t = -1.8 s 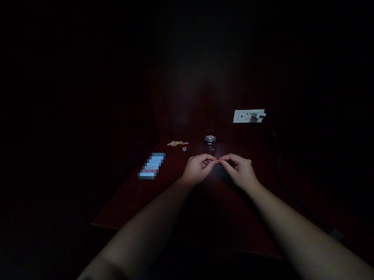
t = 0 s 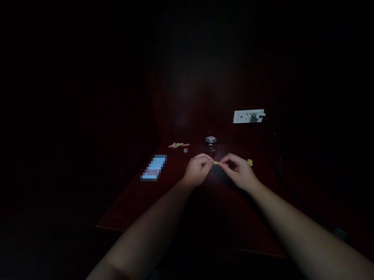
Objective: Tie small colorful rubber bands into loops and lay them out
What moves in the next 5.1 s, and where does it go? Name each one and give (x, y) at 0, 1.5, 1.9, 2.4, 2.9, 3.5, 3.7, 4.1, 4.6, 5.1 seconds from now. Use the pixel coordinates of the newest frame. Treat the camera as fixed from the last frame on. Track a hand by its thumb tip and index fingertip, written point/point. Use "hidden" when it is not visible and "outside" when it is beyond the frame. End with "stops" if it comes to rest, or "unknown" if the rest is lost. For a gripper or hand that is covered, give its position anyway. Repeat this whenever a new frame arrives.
left hand: (213, 160)/(213, 169) (216, 165)/(215, 163) (217, 165)/(216, 163) (217, 165)/(216, 166) (216, 165)/(215, 165) (216, 165)/(214, 164) (217, 165)/(217, 161) (217, 166)/(215, 166) stops

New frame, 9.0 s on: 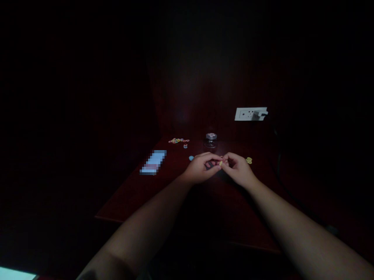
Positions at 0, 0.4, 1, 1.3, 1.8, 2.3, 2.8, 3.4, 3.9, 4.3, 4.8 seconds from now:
left hand: (221, 166)/(223, 161) (221, 167)/(223, 162) (219, 165)/(216, 161) (220, 166)/(216, 162) (219, 163)/(219, 162) (217, 163)/(217, 163) (220, 164)/(219, 163) (217, 162)/(218, 161) (217, 163)/(216, 162) stops

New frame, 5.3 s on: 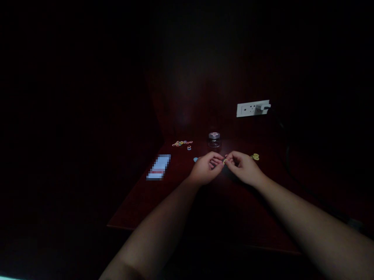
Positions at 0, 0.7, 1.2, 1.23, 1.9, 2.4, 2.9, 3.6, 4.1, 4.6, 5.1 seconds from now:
right hand: (225, 161)/(227, 165) (225, 163)/(224, 162) (224, 162)/(226, 165) (224, 161)/(227, 164) (224, 161)/(227, 164) (223, 162)/(223, 166) (224, 162)/(225, 161) (226, 160)/(225, 155) (226, 160)/(225, 159) stops

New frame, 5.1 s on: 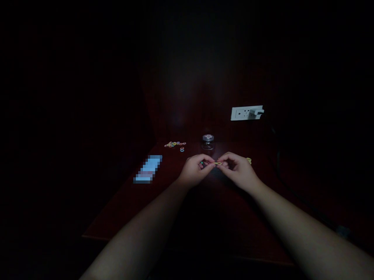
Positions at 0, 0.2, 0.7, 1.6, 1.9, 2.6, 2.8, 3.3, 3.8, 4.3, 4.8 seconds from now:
right hand: (217, 165)/(217, 163) (218, 165)/(218, 164) (220, 160)/(221, 161) (216, 167)/(217, 167) (217, 166)/(218, 168) (217, 167)/(218, 170) (217, 167)/(217, 167) (217, 167)/(217, 169) (218, 168)/(221, 172) (216, 166)/(220, 166) (217, 164)/(216, 164)

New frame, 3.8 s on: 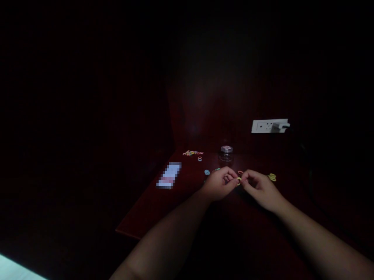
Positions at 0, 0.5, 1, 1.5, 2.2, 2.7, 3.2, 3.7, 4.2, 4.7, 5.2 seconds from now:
small yellow rubber band: (240, 181) (238, 180) (238, 179) (238, 178) (239, 176) (240, 177) (240, 178) (239, 179) (238, 182) (286, 164) (272, 172)
right hand: (240, 182)/(244, 186) (239, 180)/(242, 180) (240, 178)/(238, 178) (240, 177)/(240, 178) (241, 176)/(241, 178) (241, 175)/(242, 179) (240, 177)/(242, 181) (240, 179)/(242, 180) (240, 181)/(241, 181) (287, 162)/(288, 163) (274, 172)/(273, 172)

